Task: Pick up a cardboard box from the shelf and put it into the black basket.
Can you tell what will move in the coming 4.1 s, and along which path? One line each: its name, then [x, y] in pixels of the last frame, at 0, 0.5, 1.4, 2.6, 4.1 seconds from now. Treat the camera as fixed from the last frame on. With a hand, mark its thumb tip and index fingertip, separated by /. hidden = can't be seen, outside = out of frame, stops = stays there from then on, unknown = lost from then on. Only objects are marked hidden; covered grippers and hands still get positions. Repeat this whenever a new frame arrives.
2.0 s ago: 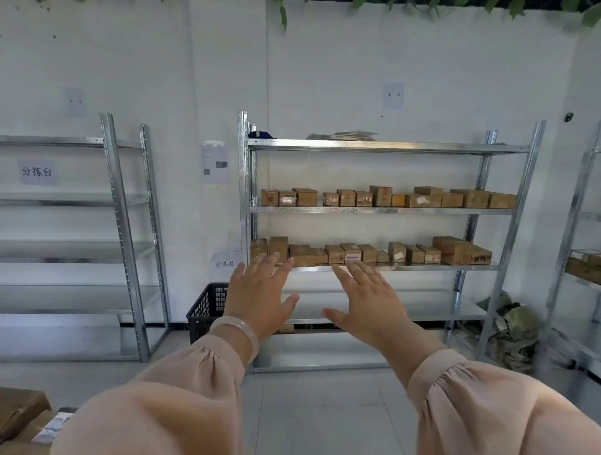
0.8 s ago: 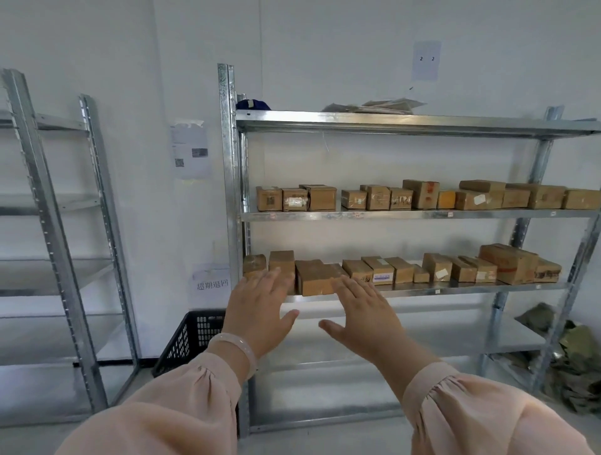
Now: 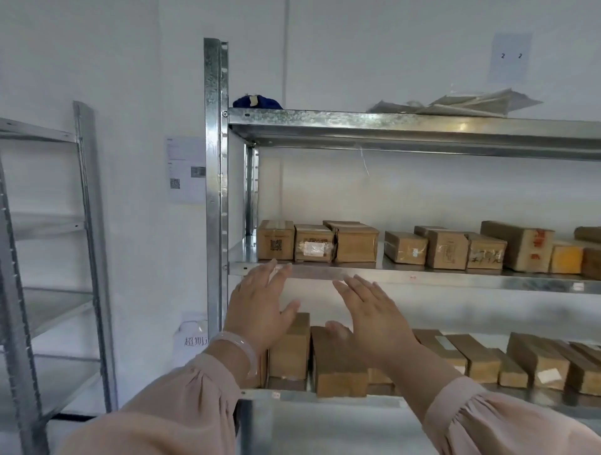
cardboard box with blue note: [276, 241] [276, 241] [288, 203] [269, 287] [147, 396]
left hand: [297, 297]/[287, 261] [279, 234]/[271, 215] [289, 219]/[276, 204] [270, 304]/[263, 282] [137, 407]/[138, 390]
right hand: [326, 316]/[334, 274] [295, 257]/[300, 232] [302, 211]/[308, 197] [278, 316]/[286, 280] [149, 397]/[165, 377]

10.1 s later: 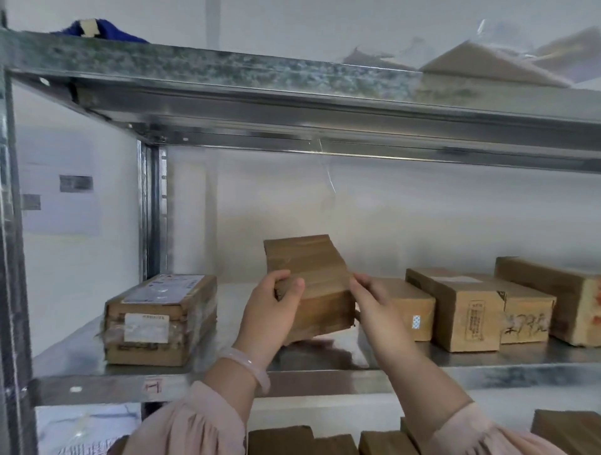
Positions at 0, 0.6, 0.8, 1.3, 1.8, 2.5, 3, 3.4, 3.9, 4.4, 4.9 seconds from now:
crumpled cardboard box with pink note: [311, 286] [317, 275] [313, 277] [322, 255] [280, 287] outside outside outside outside outside outside
left hand: [301, 277]/[294, 269] [338, 276]/[298, 258] [322, 277]/[295, 255] [306, 286]/[298, 250] [263, 325]/[226, 285] outside outside outside outside outside outside
right hand: [349, 278]/[344, 273] [349, 307]/[340, 274] [359, 290]/[359, 258] [344, 294]/[352, 255] [313, 325]/[317, 282] outside outside outside outside outside outside

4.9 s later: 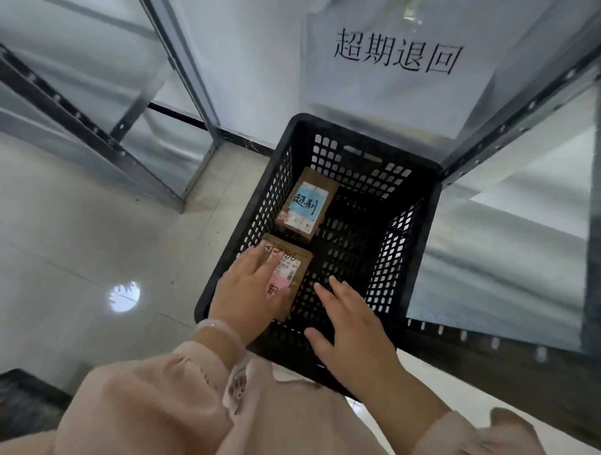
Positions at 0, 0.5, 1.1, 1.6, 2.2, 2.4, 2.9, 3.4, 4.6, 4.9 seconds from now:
left hand: [286, 287]/[277, 252] outside/[332, 379] unknown
right hand: [305, 324]/[316, 276] outside/[462, 447] unknown

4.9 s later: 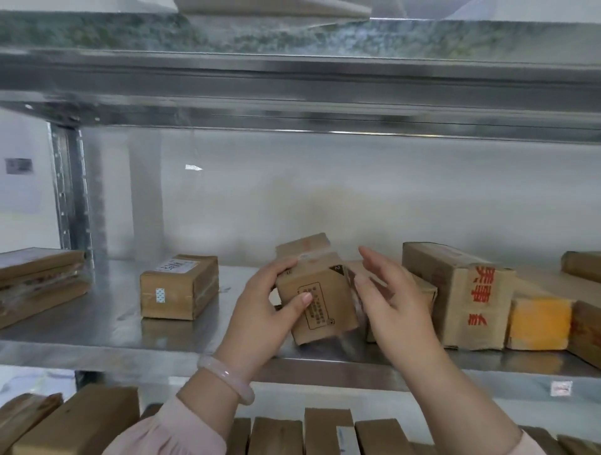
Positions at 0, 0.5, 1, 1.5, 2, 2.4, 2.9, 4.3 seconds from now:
printed cardboard box with pink note: [315, 291] [300, 269] [284, 265] [246, 259] [58, 347] outside outside outside
left hand: [308, 294]/[300, 262] [284, 289]/[268, 267] [244, 281]/[259, 270] [238, 285]/[215, 243] outside outside outside outside
right hand: [360, 272]/[358, 244] [315, 291]/[320, 249] [303, 281]/[321, 240] [254, 294]/[267, 243] [71, 407]/[78, 332] outside outside outside

